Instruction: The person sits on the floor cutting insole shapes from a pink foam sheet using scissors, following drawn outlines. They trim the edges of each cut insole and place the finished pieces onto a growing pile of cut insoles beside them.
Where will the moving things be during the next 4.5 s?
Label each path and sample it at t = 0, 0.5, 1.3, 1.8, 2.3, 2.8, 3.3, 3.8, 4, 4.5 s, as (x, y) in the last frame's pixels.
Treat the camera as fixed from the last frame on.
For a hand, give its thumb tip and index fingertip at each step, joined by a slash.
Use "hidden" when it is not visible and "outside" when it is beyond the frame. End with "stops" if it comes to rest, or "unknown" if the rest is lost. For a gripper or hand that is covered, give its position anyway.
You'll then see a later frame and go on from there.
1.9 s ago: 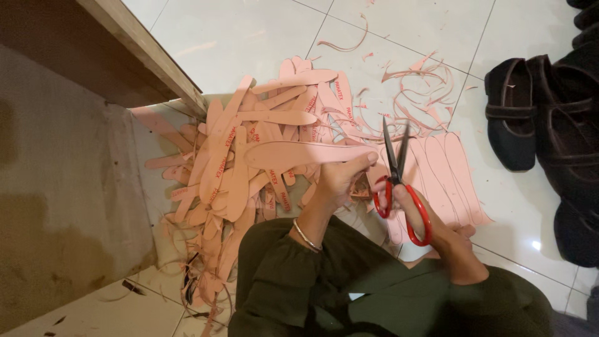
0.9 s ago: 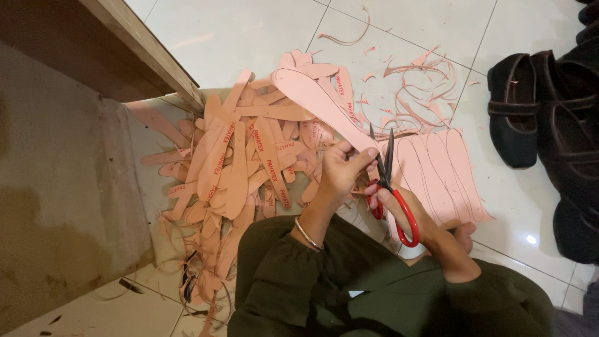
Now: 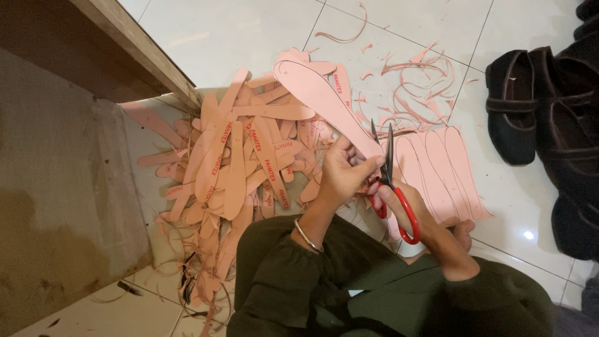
pink foam insole piece: (327, 105) (326, 105) (324, 101) (323, 98) (345, 95) (349, 96) (347, 98) (359, 105) (357, 106) (338, 119)
left hand: (379, 158)/(372, 142) (374, 156)/(370, 135) (371, 154)/(361, 115) (367, 154)/(356, 112) (367, 159)/(355, 118) (369, 160)/(342, 113) (368, 160)/(342, 113) (374, 169)/(352, 118) (374, 168)/(351, 120) (352, 141)/(345, 120)
right hand: (384, 187)/(374, 196) (387, 186)/(375, 194) (386, 186)/(382, 203) (384, 189)/(387, 205) (382, 198)/(375, 195) (380, 191)/(377, 201) (380, 191)/(381, 204) (379, 192)/(377, 199) (381, 191)/(380, 203) (371, 200)/(376, 211)

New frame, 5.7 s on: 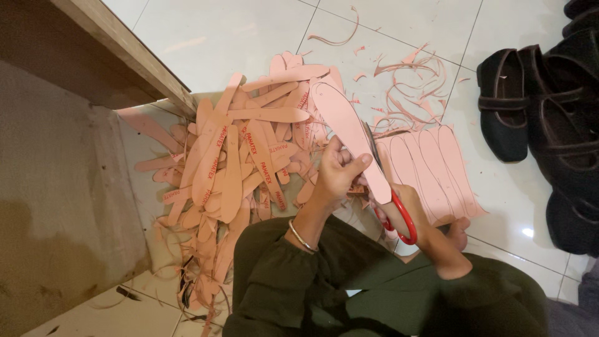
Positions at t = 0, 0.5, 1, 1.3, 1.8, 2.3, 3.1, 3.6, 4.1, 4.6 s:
pink foam insole piece: (351, 136) (355, 150) (360, 158) (364, 161) (363, 171) (364, 173) (362, 181) (370, 191) (369, 198) (369, 200)
left hand: (366, 156)/(359, 138) (359, 147)/(355, 138) (363, 153)/(361, 145) (366, 156)/(365, 149) (362, 152)/(362, 149) (364, 152)/(364, 148) (361, 151)/(361, 149) (369, 157)/(372, 152) (372, 158)/(375, 155) (371, 158)/(375, 155)
right hand: (373, 193)/(373, 206) (369, 194)/(366, 201) (368, 197)/(362, 199) (372, 200)/(369, 202) (372, 197)/(363, 196) (370, 201)/(365, 205) (371, 196)/(372, 201) (377, 193)/(374, 204) (376, 193)/(375, 198) (378, 195)/(380, 204)

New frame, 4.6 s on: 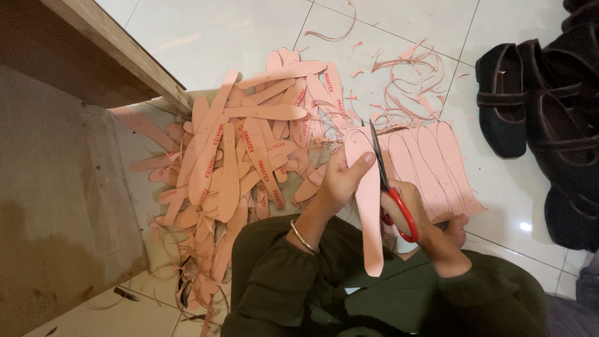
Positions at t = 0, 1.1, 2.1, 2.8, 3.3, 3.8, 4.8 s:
red-handled scissors: (385, 182) (390, 180) (400, 179) (411, 161) (451, 158) (403, 166) (404, 174)
pink foam insole piece: (368, 198) (366, 207) (359, 212) (358, 224) (362, 186) (325, 154) (318, 151)
left hand: (369, 155)/(373, 152) (377, 166)/(380, 166) (380, 180)/(380, 178) (389, 199)/(396, 192) (399, 198)/(397, 149) (366, 156)/(376, 152) (363, 157)/(373, 153)
right hand: (377, 192)/(378, 201) (385, 191)/(382, 200) (397, 194)/(396, 203) (400, 179)/(406, 188) (421, 160)/(421, 175) (406, 176)/(389, 187) (407, 183)/(392, 195)

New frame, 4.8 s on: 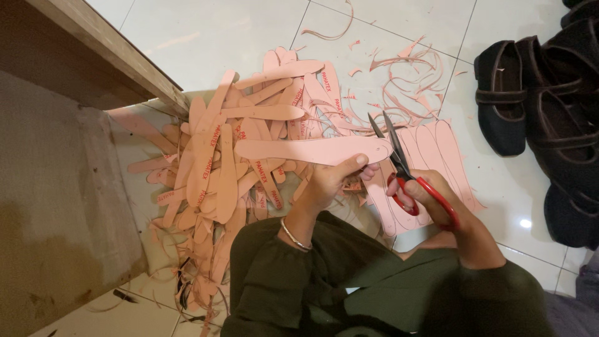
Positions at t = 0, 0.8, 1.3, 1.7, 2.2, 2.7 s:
red-handled scissors: (403, 173) (409, 180) (412, 170) (443, 143) (474, 126) (469, 123)
pink foam insole piece: (316, 151) (313, 143) (307, 140) (364, 154) (399, 165) (356, 115)
left hand: (361, 156)/(371, 152) (356, 161)/(362, 161) (351, 154)/(355, 157) (381, 171)/(384, 164) (374, 180)/(378, 187) (353, 151)/(365, 148)
right hand: (406, 182)/(391, 194) (413, 192)/(414, 211) (411, 180)/(408, 196) (429, 161)/(441, 161) (450, 140)/(454, 150) (447, 132)/(439, 139)

